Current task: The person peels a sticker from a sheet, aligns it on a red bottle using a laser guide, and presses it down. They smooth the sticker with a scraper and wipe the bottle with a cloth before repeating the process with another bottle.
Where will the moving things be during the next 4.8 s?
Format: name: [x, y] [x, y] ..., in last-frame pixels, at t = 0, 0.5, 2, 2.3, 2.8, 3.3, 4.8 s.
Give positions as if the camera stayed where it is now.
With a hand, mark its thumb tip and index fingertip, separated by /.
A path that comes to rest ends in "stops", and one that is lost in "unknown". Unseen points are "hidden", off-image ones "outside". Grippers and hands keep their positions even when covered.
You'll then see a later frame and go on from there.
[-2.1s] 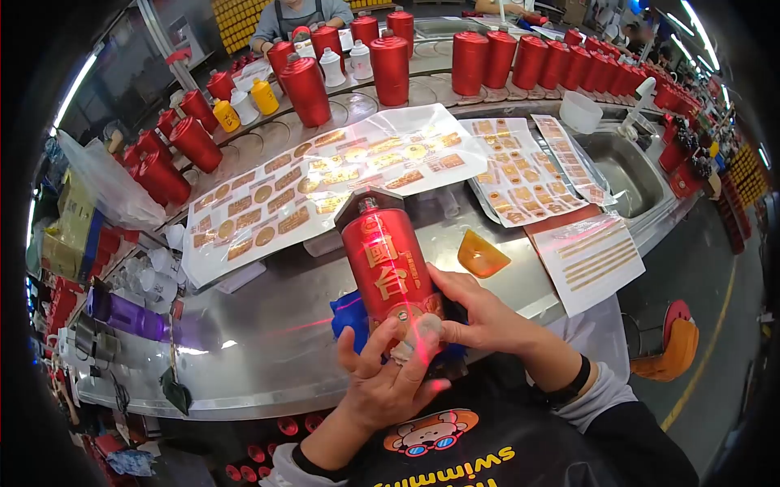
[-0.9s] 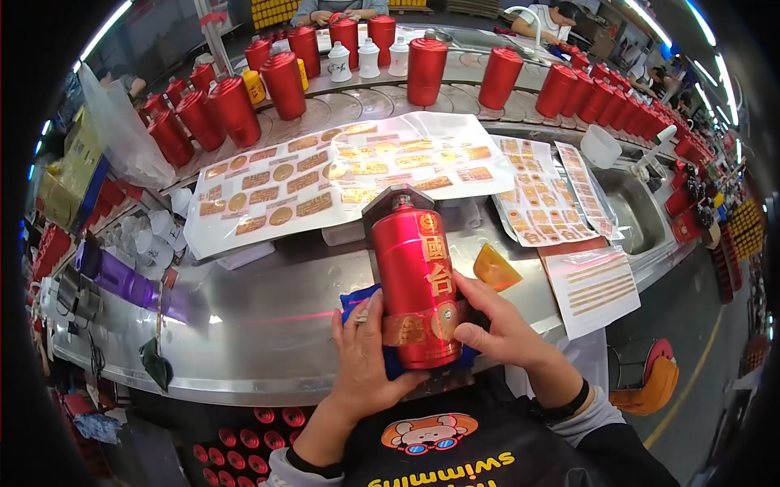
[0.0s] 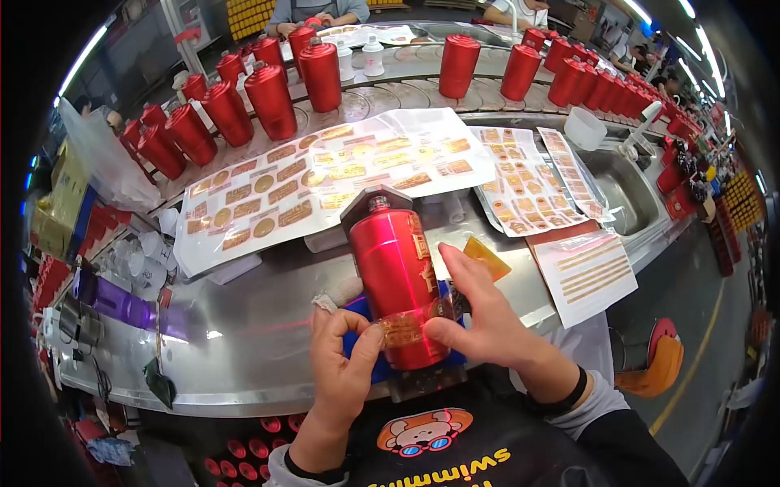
left hand: [371, 332]/[367, 336] [367, 330]/[362, 336] [371, 328]/[363, 334] [376, 328]/[366, 337] [376, 326]/[368, 333] [367, 327]/[362, 327] [424, 367]/[366, 300]
right hand: [425, 329]/[449, 250] [408, 330]/[437, 250] [404, 328]/[437, 251] [401, 328]/[438, 250] [413, 321]/[437, 252] [414, 319]/[435, 251] [447, 320]/[445, 309]

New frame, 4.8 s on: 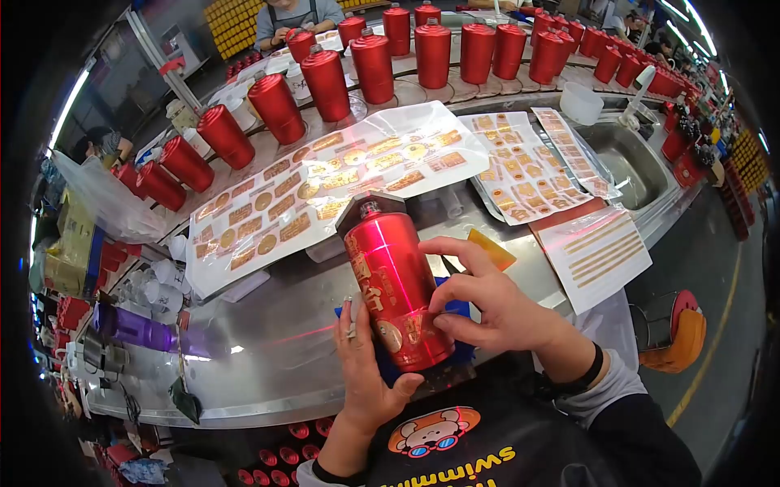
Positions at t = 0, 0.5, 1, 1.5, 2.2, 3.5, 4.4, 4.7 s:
left hand: [425, 368]/[362, 306] [416, 323]/[358, 270] [414, 319]/[358, 269] [413, 319]/[358, 269] [411, 319]/[356, 269] [417, 319]/[354, 272] [400, 316]/[356, 269] [400, 314]/[355, 269]
right hand: [442, 321]/[438, 310] [447, 310]/[455, 306] [449, 308]/[454, 310] [446, 307]/[453, 308] [450, 313]/[455, 310] [448, 319]/[456, 315] [445, 310]/[452, 309] [444, 308]/[450, 308]

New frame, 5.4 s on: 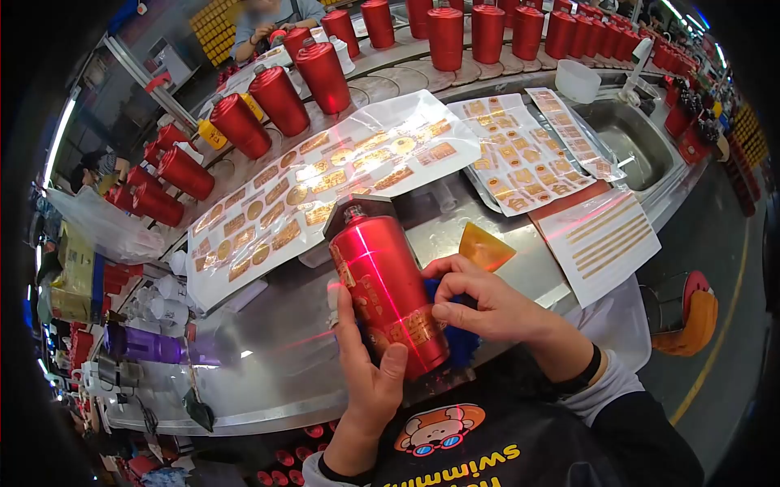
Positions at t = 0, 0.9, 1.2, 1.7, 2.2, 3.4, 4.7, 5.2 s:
dark green scraper: hidden hidden hidden hidden [463, 298] [426, 307] [450, 368] [453, 326]
left hand: [404, 343]/[342, 288] [401, 367]/[344, 296] [400, 332]/[343, 288] [435, 380]/[347, 314] [420, 362]/[440, 323] [419, 362]/[402, 333] [412, 369]/[354, 338] [414, 376]/[380, 355]
right hand: [436, 316]/[442, 313] [435, 317]/[440, 316] [435, 318]/[441, 315] [450, 295]/[442, 277] [463, 288]/[463, 268] [450, 323]/[441, 306] [452, 362]/[435, 350] [469, 345]/[436, 335]

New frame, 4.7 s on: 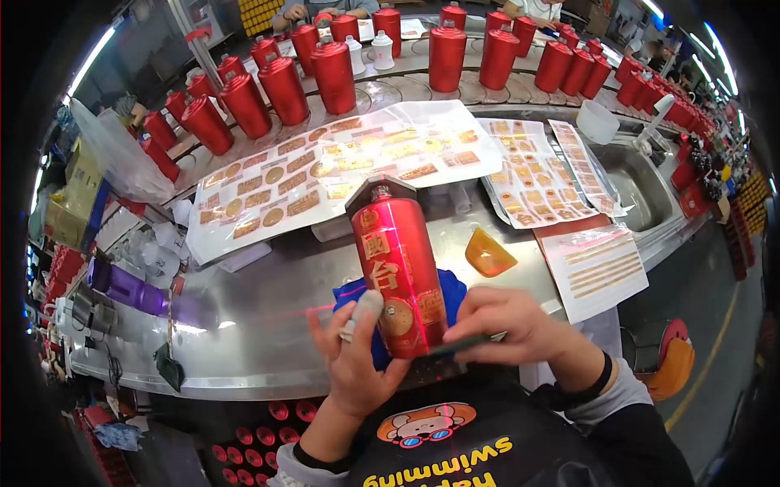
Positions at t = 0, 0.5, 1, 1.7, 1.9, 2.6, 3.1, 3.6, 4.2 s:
dark green scraper: [457, 347] [463, 310] [467, 337] [469, 348] [466, 345] [472, 344] [476, 340] [429, 350] [425, 361]
left hand: [412, 350]/[367, 306] [413, 357]/[388, 328] [404, 348]/[398, 329] [411, 342]/[398, 334] [414, 342]/[398, 334] [437, 364]/[434, 342] [427, 362]/[437, 358] [407, 347]/[374, 306] [410, 350]/[379, 309]
right hand: [458, 343]/[448, 326] [472, 332]/[447, 314] [474, 326]/[454, 304] [472, 338]/[452, 320] [473, 334]/[452, 314] [478, 333]/[458, 312] [482, 327]/[465, 306] [457, 365]/[441, 355] [448, 370]/[441, 359]

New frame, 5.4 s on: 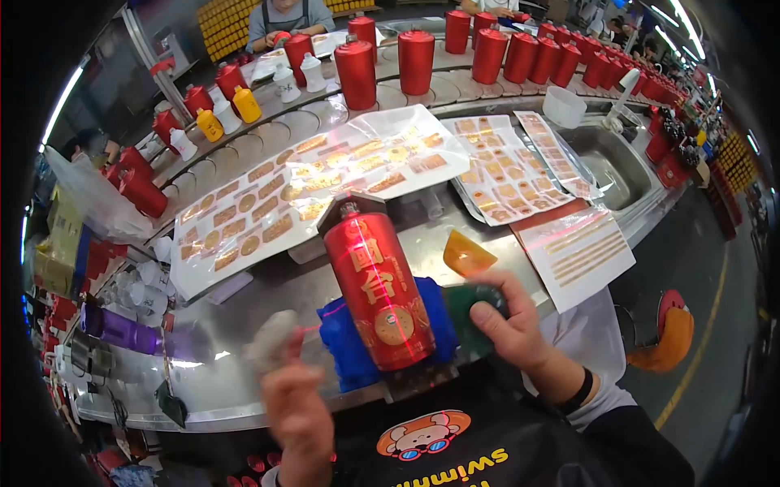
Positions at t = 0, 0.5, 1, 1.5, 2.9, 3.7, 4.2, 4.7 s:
dark green scraper: [469, 317] [489, 314] [479, 318] [453, 298] [444, 313] [452, 296] [449, 344] [451, 316]
right hand: [472, 309]/[468, 283] [494, 311]/[481, 285] [481, 314]/[474, 278] [445, 286]/[445, 262] [442, 298]/[436, 285] [448, 309]/[454, 283] [454, 350]/[452, 333] [453, 302]/[448, 293]

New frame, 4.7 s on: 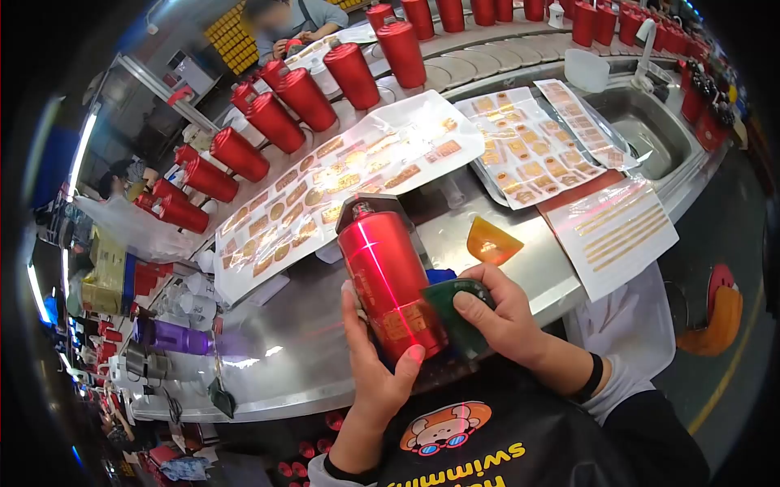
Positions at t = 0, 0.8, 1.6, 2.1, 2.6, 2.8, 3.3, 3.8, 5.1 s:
red bottle with gold lettering: [390, 284] [384, 285] [368, 288] [368, 288] [368, 288] [368, 288] [368, 288] [378, 291] [374, 284]
dark green scraper: [456, 313] [440, 309] hidden hidden hidden hidden hidden [470, 298] [390, 361]
left hand: [430, 347]/[348, 290] [394, 319]/[352, 274] [337, 387]/[311, 373] unknown
right hand: [456, 300]/[455, 289] [441, 296]/[446, 282] [461, 283]/[446, 256] unknown

